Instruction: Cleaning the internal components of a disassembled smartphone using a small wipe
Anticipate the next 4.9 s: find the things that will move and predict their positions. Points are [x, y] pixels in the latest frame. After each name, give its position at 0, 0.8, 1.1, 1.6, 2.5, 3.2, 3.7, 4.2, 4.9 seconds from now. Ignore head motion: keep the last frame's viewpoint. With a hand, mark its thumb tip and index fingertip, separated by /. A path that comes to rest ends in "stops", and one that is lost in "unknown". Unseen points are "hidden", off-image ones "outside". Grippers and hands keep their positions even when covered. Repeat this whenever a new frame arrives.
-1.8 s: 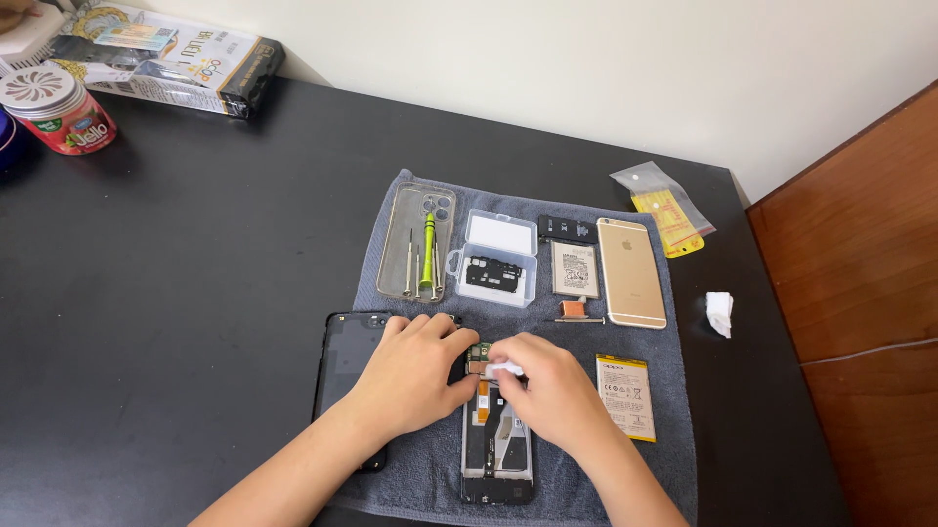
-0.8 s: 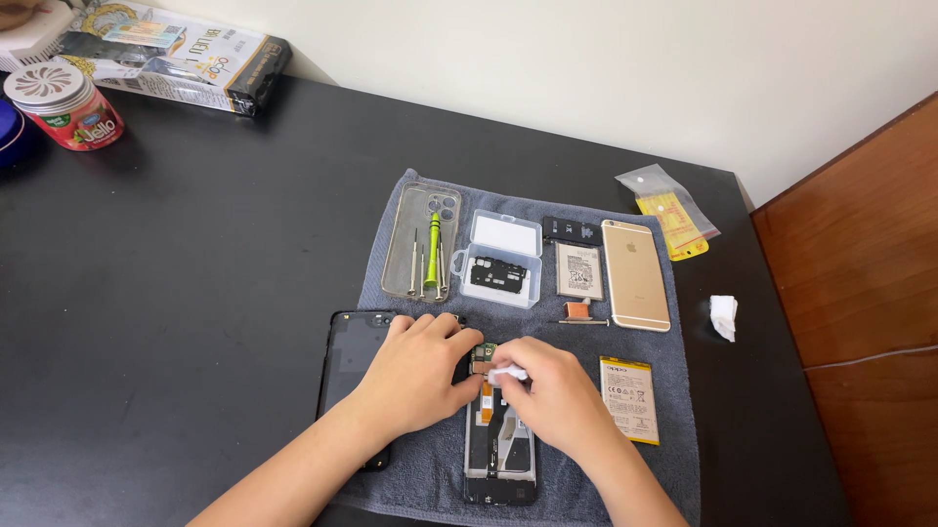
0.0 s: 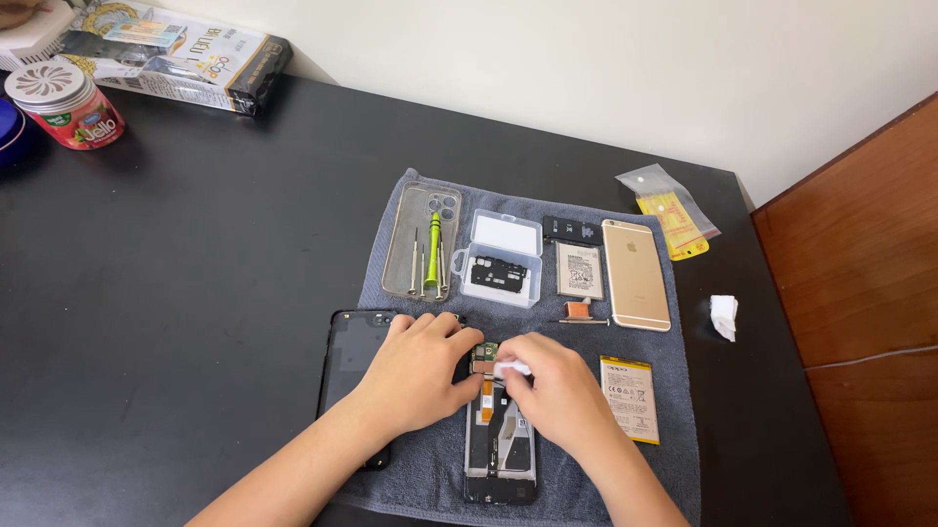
small white wipe: [511, 367] [514, 366] [524, 363] [536, 363] [532, 365] [529, 370] [529, 363] stops
right hand: [508, 367]/[502, 364] [512, 366]/[508, 360] [522, 364]/[515, 356] [534, 366]/[528, 359] [529, 370]/[521, 360] [528, 375]/[519, 363] [525, 365]/[518, 357] [523, 363]/[516, 349] [528, 359]/[518, 335]

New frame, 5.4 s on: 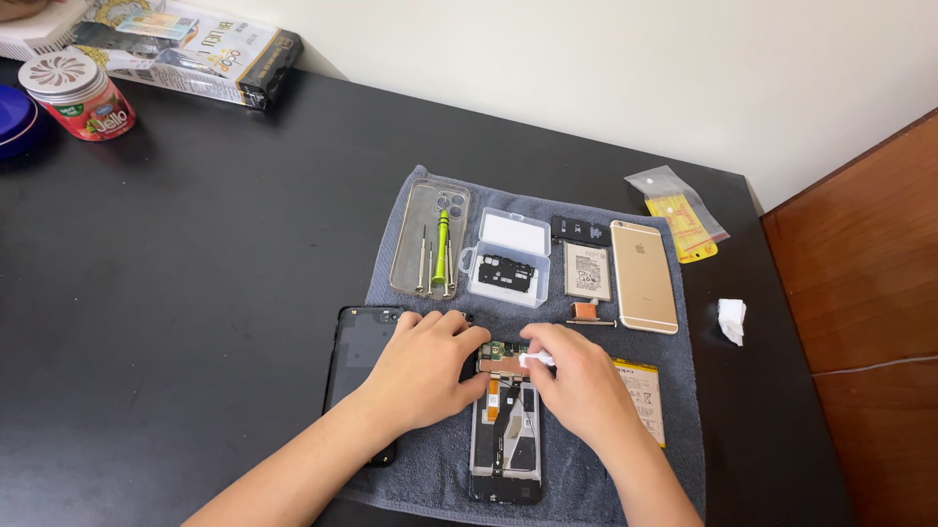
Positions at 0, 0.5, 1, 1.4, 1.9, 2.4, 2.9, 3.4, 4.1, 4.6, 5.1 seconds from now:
small white wipe: [535, 359] [536, 360] [537, 359] [536, 364] [534, 367] [535, 361] [564, 341] [505, 353] [527, 334] [512, 348] [512, 341]
right hand: [532, 360]/[523, 336] [534, 360]/[523, 342] [536, 357]/[525, 343] [530, 365]/[523, 351] [528, 371]/[521, 354] [529, 363]/[526, 356] [558, 341]/[554, 333] [503, 360]/[491, 352] [523, 333]/[522, 333] [511, 351]/[498, 340] [510, 341]/[504, 335]

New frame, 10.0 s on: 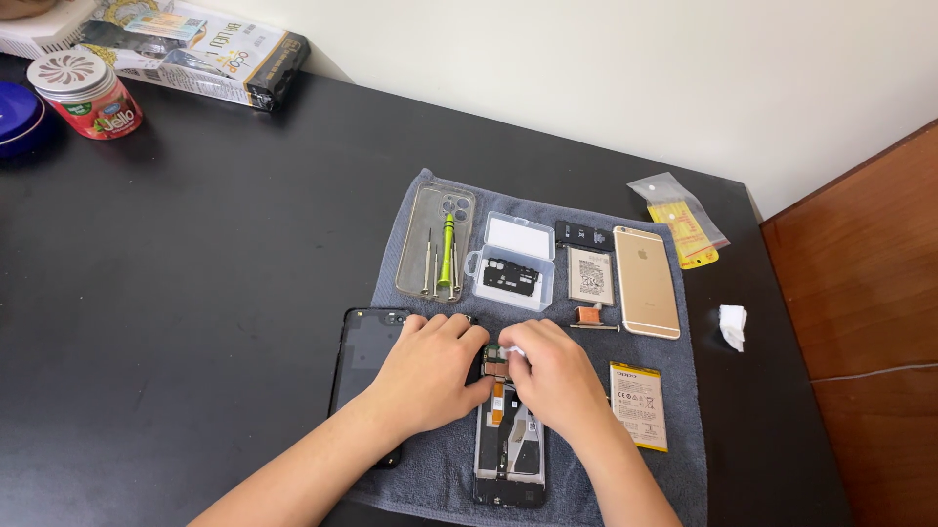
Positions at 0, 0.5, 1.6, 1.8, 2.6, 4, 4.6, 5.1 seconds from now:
small white wipe: [514, 351] [514, 354] [541, 349] [546, 348] [571, 331] [595, 342] stops
right hand: [517, 353]/[507, 350] [519, 356]/[507, 354] [543, 353]/[525, 333] [547, 352]/[531, 336] [563, 346]/[554, 320] [540, 286]/[537, 285] [526, 292]/[527, 269] [541, 276]/[539, 282]

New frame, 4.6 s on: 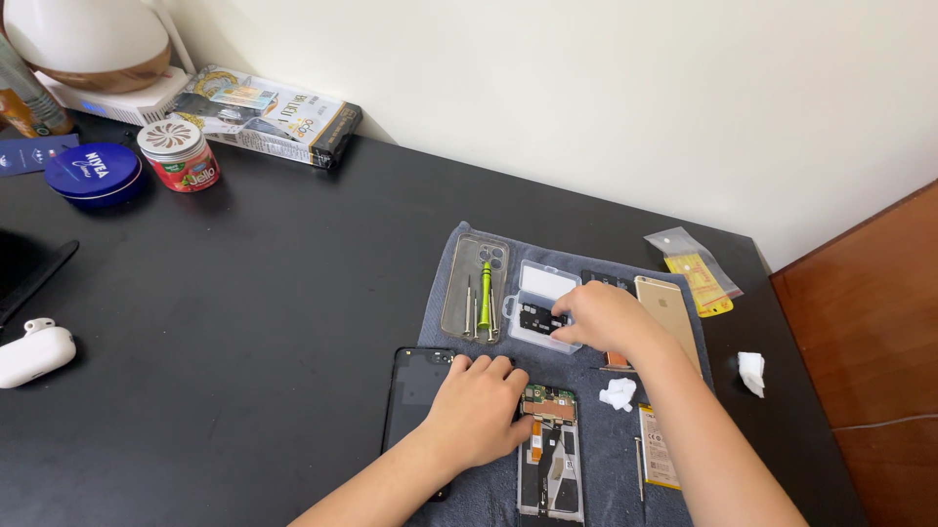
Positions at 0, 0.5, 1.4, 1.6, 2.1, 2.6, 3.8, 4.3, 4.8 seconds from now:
black motherboard cover plate: [542, 319] [549, 315] [568, 399] [561, 408] [570, 398] [560, 406] [548, 406] stops
left hand: [529, 416]/[509, 398] [530, 413]/[511, 397] [557, 396]/[560, 374] [550, 387]/[556, 392] [549, 394]/[549, 399] [498, 383]/[525, 380] [531, 420]/[530, 401] [532, 421]/[528, 403] [533, 416]/[544, 400]
right hand: [557, 337]/[556, 315] [572, 323]/[569, 328] [584, 402]/[585, 414] [579, 411]/[588, 428] [606, 406]/[581, 406] [582, 430]/[582, 412] [569, 430]/[562, 400] [566, 426]/[562, 405] [562, 425]/[561, 405]

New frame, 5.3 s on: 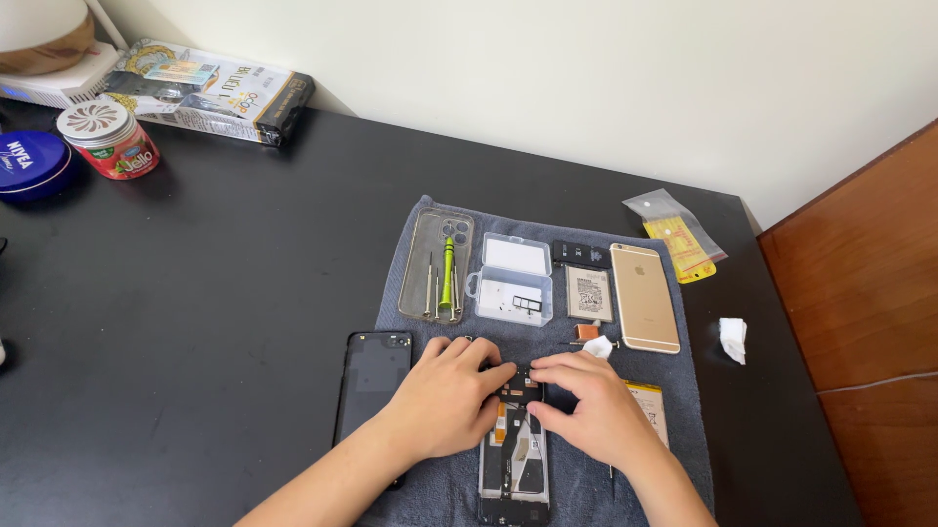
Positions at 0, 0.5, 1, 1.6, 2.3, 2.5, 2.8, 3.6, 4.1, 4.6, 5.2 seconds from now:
small white wipe: [598, 347] [598, 347] [593, 350] [589, 353] [605, 340] [603, 344] [572, 358] [548, 387] [546, 395] [545, 403] [543, 405]
black motherboard cover plate: [517, 384] [514, 381] [547, 338] [536, 347] stops
left hand: [494, 395]/[508, 376] [500, 395]/[500, 368] [463, 348]/[470, 335] [464, 351]/[452, 349] [458, 335]/[444, 351] [467, 359]/[457, 354] [448, 341]/[444, 360] [519, 402]/[522, 395] [518, 402]/[530, 395] [527, 409]/[526, 403] [525, 413]/[531, 407]
right hand: [531, 406]/[528, 378] [540, 397]/[534, 384] [569, 351]/[565, 347] [600, 356]/[601, 337] [602, 354]/[596, 341] [610, 352]/[601, 344] [578, 363]/[568, 367] [530, 404]/[528, 392] [532, 406]/[532, 412] [536, 407]/[535, 427] [544, 397]/[547, 425]

